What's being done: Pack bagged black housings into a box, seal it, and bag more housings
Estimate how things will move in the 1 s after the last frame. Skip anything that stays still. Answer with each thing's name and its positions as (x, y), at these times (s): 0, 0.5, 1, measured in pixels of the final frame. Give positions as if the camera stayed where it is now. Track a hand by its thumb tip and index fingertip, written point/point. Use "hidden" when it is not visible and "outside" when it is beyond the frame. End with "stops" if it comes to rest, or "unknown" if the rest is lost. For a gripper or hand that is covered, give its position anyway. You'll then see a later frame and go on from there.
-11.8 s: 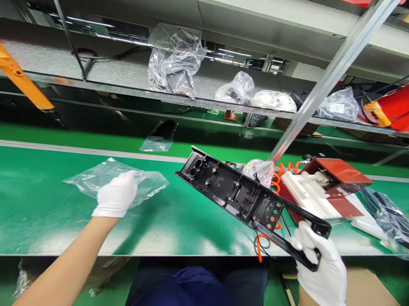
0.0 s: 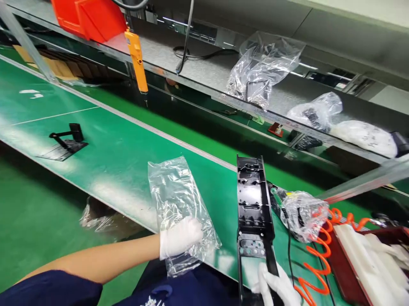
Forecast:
clear plastic bag: (181, 212) (181, 202) (192, 203)
left hand: (201, 240)/(198, 237) (202, 213)/(203, 204) (215, 208)/(216, 204)

